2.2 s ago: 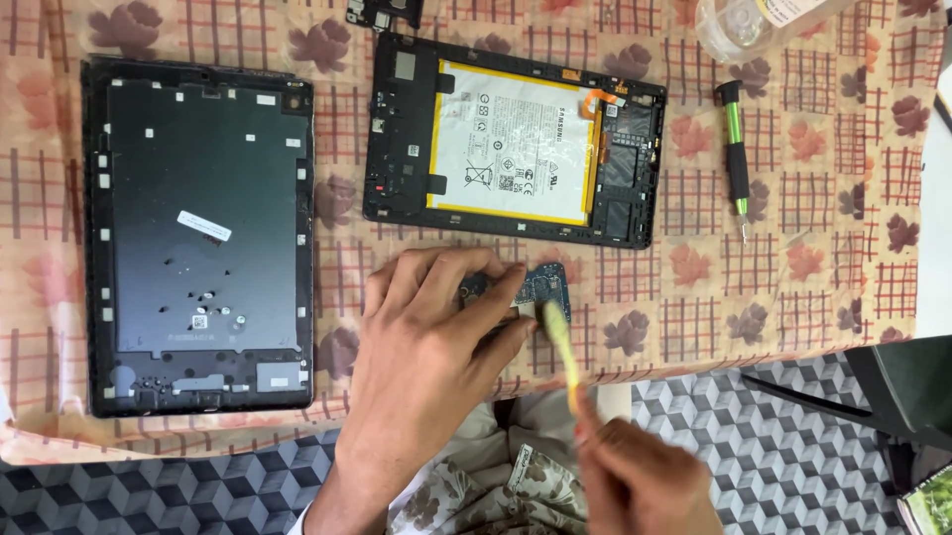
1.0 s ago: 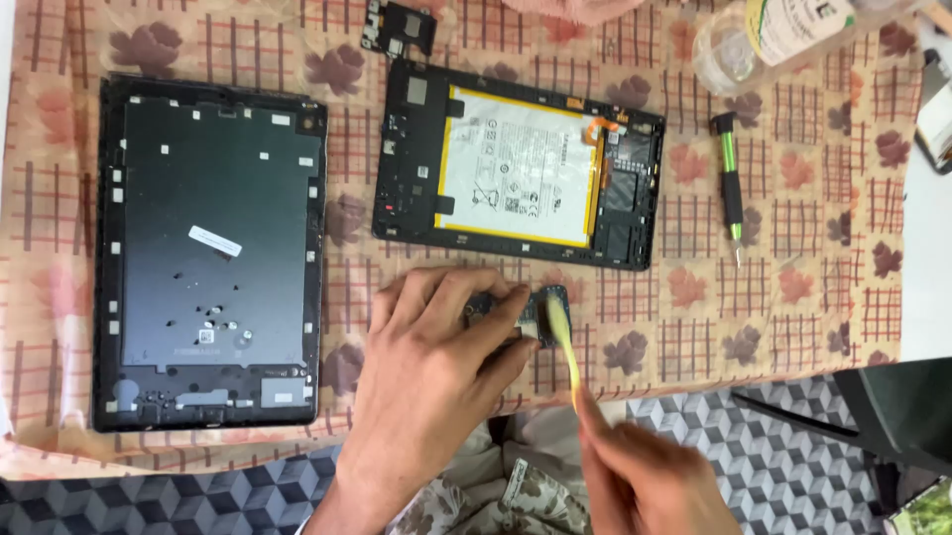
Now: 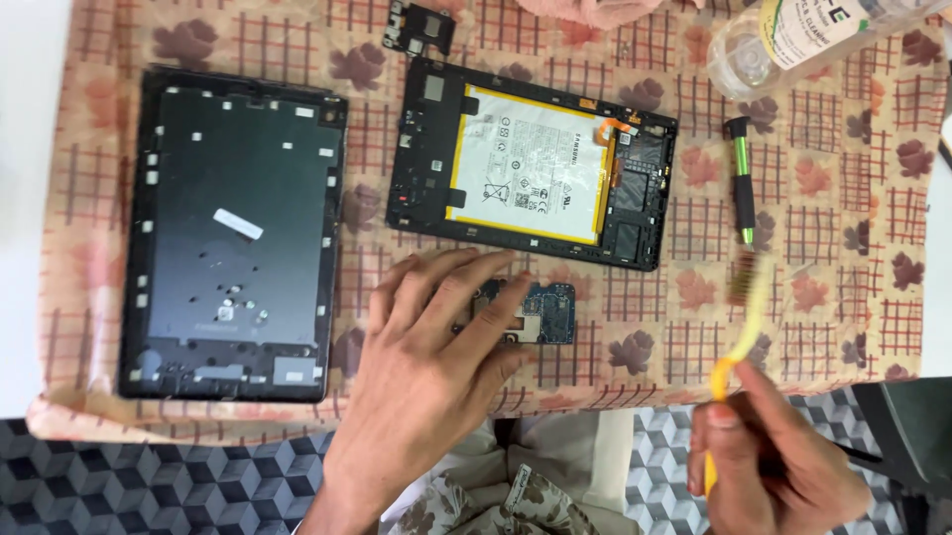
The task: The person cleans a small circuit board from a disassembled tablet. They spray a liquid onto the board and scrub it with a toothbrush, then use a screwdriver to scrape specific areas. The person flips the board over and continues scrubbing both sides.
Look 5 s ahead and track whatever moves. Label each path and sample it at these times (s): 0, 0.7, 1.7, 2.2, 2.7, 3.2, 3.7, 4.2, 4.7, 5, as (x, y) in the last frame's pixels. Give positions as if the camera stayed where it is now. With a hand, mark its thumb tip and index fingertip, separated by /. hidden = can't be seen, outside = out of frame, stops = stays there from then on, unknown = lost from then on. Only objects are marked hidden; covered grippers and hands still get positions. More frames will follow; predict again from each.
small blue circuit board: (524, 314) (447, 268) (435, 332) (433, 317) (432, 322) (434, 323) (437, 323) (442, 330) stops
yellow and orange toothbrush: (723, 372) (803, 388) (526, 385) (535, 392) (510, 373) (539, 384) (532, 367) (532, 378) (497, 381) (509, 362)
left hand: (511, 357)/(519, 284) (388, 274)/(395, 226) (460, 395)/(418, 312) (458, 388)/(411, 299) (460, 389)/(414, 301) (456, 392)/(414, 307) (458, 389)/(416, 309) (464, 398)/(423, 318) stops
right hand: (720, 420)/(738, 371) (783, 399)/(809, 370) (560, 429)/(541, 389) (555, 432)/(530, 383) (539, 432)/(510, 376) (567, 428)/(538, 376) (569, 426)/(545, 372) (564, 439)/(535, 385) (530, 433)/(509, 385) (537, 422)/(515, 372)

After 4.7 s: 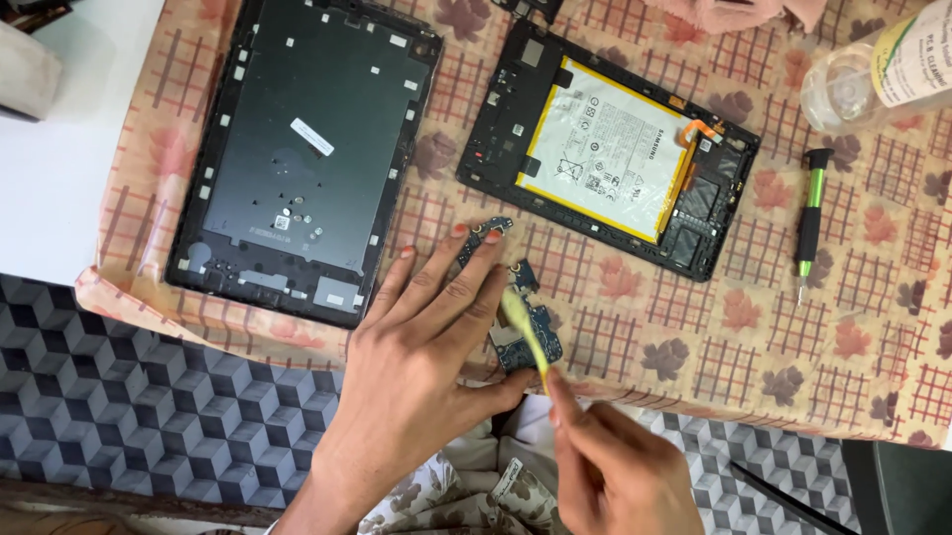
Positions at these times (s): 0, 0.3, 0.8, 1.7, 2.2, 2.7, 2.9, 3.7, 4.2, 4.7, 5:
yellow and orange toothbrush: (544, 374) (558, 359) (541, 360) (558, 376) (583, 420) (580, 384) (597, 417) (595, 406) (578, 412) (597, 407) (582, 413)
left hand: (521, 378)/(499, 280) (523, 380)/(501, 286) (525, 381)/(503, 283) (529, 377)/(499, 284) (527, 377)/(500, 284) (527, 370)/(500, 286) (525, 373)/(502, 282) (523, 398)/(507, 291) (529, 385)/(505, 289) stops
right hand: (566, 433)/(558, 381) (573, 425)/(564, 370) (557, 435)/(556, 372) (567, 440)/(556, 370) (603, 467)/(589, 412) (599, 451)/(592, 396) (610, 462)/(599, 411) (602, 464)/(589, 423) (583, 462)/(570, 422) (586, 472)/(579, 429) (590, 461)/(576, 416)

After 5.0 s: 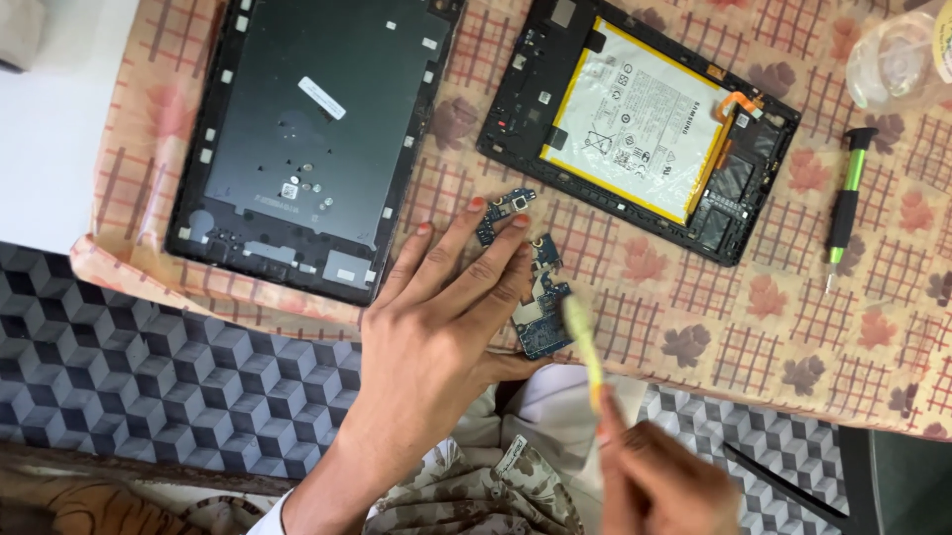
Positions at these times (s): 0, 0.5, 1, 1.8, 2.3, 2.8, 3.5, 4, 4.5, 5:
small blue circuit board: (540, 285) (546, 280) (548, 280) (546, 284) (545, 282) (536, 293) (459, 179) (412, 203) (459, 274) (556, 318)
yellow and orange toothbrush: (597, 391) (588, 362) (604, 353) (588, 415) (568, 418) (792, 411) (678, 419) (684, 420) (547, 383) (639, 320)
left hand: (545, 363)/(528, 261) (544, 362)/(530, 263) (545, 354)/(530, 260) (543, 361)/(535, 264) (539, 362)/(533, 265) (550, 371)/(540, 295) (364, 164)/(370, 130) (374, 214)/(270, 126) (440, 323)/(450, 331) (568, 401)/(577, 398)
right hand: (603, 439)/(591, 393) (645, 412)/(604, 363) (655, 386)/(616, 340) (598, 451)/(593, 410) (590, 449)/(580, 414) (757, 431)/(784, 384) (672, 436)/(689, 406) (660, 422)/(657, 412) (573, 425)/(578, 381) (624, 395)/(606, 373)

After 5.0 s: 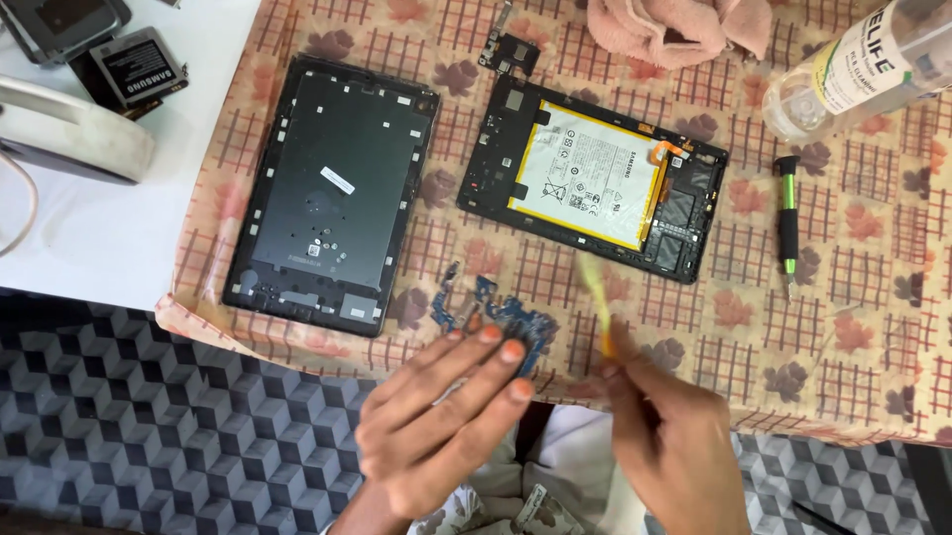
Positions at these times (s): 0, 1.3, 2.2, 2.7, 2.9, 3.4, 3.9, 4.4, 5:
small blue circuit board: (494, 317) (552, 297) (559, 293) (557, 299) (557, 296) (565, 296) (559, 290) (558, 295) (569, 300)
yellow and orange toothbrush: (607, 339) (619, 382) (626, 406) (682, 334) (651, 323) (662, 312) (646, 302) (647, 356) (591, 349)
left hand: (513, 384)/(514, 376) (541, 330)/(541, 303) (546, 326)/(547, 303) (547, 328)/(546, 310) (548, 328)/(546, 307) (546, 329)/(550, 300) (542, 322)/(545, 299) (542, 331)/(542, 306) (547, 332)/(543, 310)
right hand: (604, 408)/(586, 391) (626, 412)/(624, 369) (638, 446)/(628, 390) (664, 363)/(672, 322) (649, 344)/(660, 319) (594, 325)/(605, 334) (595, 298)/(604, 330) (664, 376)/(654, 331) (609, 406)/(597, 364)

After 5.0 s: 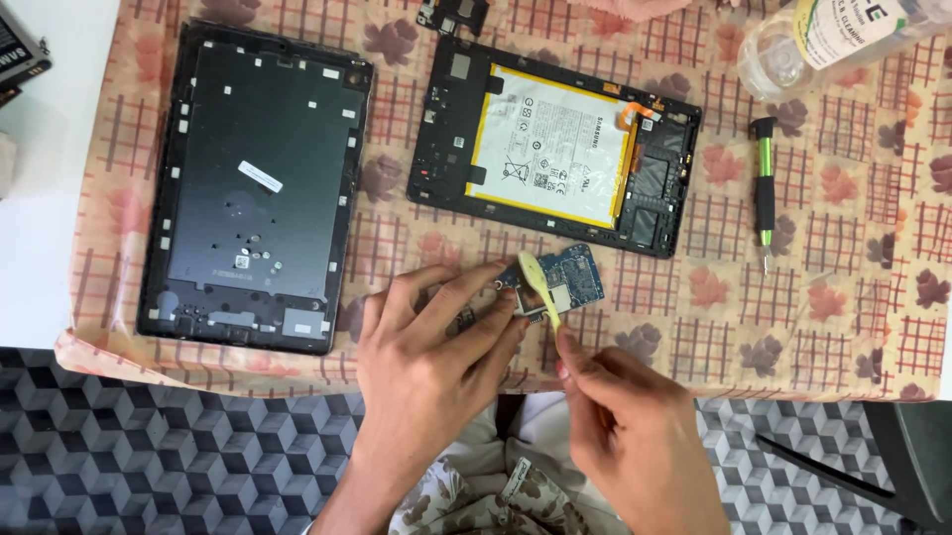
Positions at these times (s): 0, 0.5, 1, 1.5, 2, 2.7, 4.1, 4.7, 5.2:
yellow and orange toothbrush: (559, 334) (584, 339) (571, 347) (587, 350) (583, 346) (567, 378) (581, 385) (615, 321) (624, 317)
left hand: (513, 327)/(507, 303) (512, 324)/(506, 303) (513, 323)/(506, 300) (512, 327)/(505, 306) (514, 324)/(508, 306) (511, 335)/(492, 256) (489, 339)/(486, 254) stops
right hand: (580, 393)/(566, 351) (603, 403)/(574, 344) (590, 396)/(572, 338) (600, 389)/(589, 342) (606, 380)/(598, 331) (590, 416)/(576, 370) (620, 422)/(595, 380) (665, 344)/(627, 328) (643, 336)/(618, 323)

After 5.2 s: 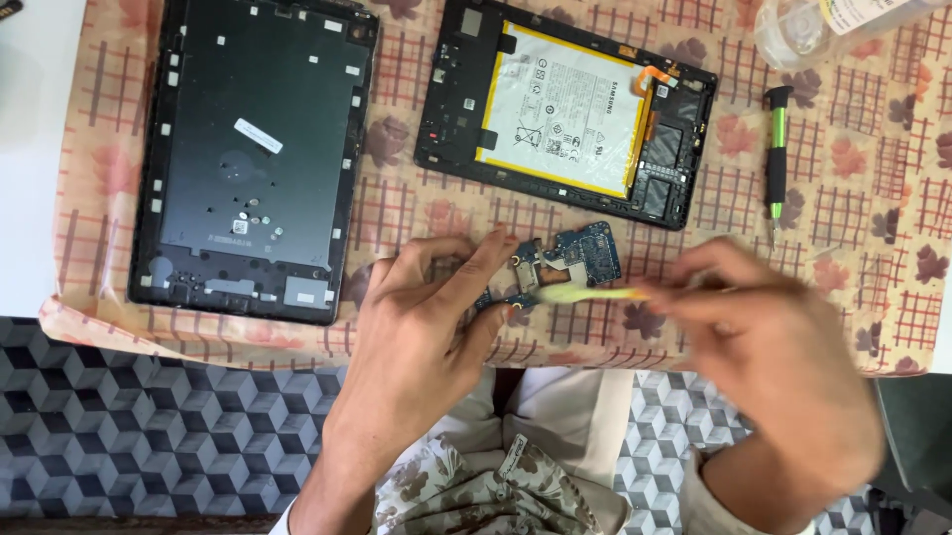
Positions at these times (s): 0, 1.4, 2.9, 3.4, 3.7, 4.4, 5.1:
small blue circuit board: (546, 270) (541, 276) (510, 282) (568, 300) (559, 295) stops
yellow and orange toothbrush: (634, 294) (719, 291) (741, 290) (664, 330) (647, 342) (634, 327) (612, 335)
left hand: (500, 315)/(502, 228) (498, 316)/(501, 230) (441, 331)/(405, 292) (528, 317)/(544, 257) (526, 334)/(538, 272) (481, 318)/(534, 285) (480, 325)/(543, 288)
right hand: (653, 313)/(628, 300) (717, 317)/(713, 290) (689, 300)/(667, 285) (672, 351)/(692, 325) (667, 362)/(662, 331) (666, 352)/(623, 337) (669, 382)/(640, 360)

